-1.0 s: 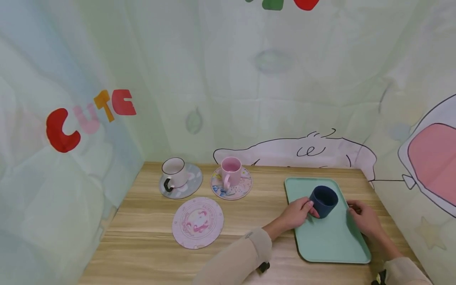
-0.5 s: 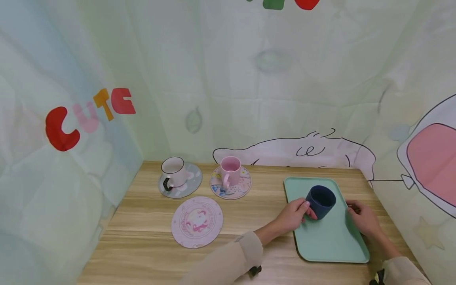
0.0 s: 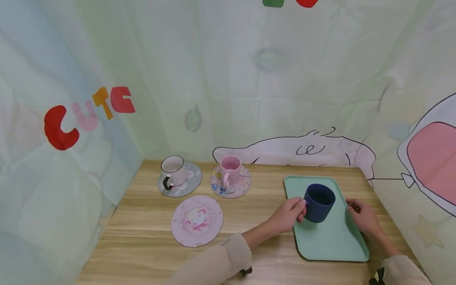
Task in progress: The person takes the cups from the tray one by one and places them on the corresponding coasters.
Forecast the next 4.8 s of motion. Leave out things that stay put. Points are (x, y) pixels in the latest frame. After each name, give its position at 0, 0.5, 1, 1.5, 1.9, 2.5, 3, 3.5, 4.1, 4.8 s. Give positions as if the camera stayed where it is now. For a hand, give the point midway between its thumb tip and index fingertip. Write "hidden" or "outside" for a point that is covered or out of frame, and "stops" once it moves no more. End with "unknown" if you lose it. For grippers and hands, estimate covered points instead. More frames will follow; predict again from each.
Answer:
dark blue mug: (318, 203) (308, 202) (302, 202) (293, 200) (287, 199) (276, 200) (261, 198) (250, 196) (238, 193) (223, 192)
left hand: (295, 206) (285, 206) (279, 206) (271, 204) (265, 203) (255, 205) (241, 204) (231, 202) (219, 200) (205, 200)

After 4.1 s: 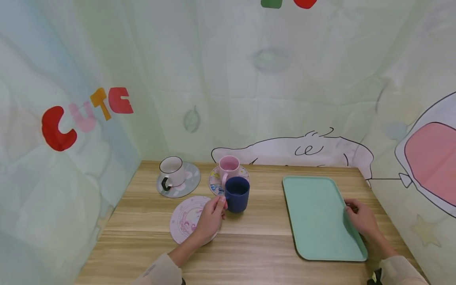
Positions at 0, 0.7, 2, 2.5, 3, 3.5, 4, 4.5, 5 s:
dark blue mug: (237, 194) (222, 193) (198, 199) (196, 202) (195, 204) (195, 205) (194, 206) (194, 209) (194, 210)
left hand: (218, 201) (203, 201) (181, 208) (179, 211) (177, 213) (176, 214) (176, 216) (177, 220) (176, 221)

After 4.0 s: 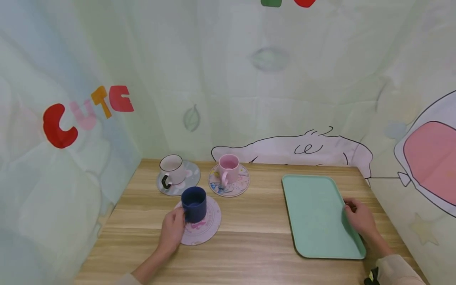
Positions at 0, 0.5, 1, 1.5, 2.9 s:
left hand: (176, 214) (176, 218) (176, 219) (176, 218) (168, 196)

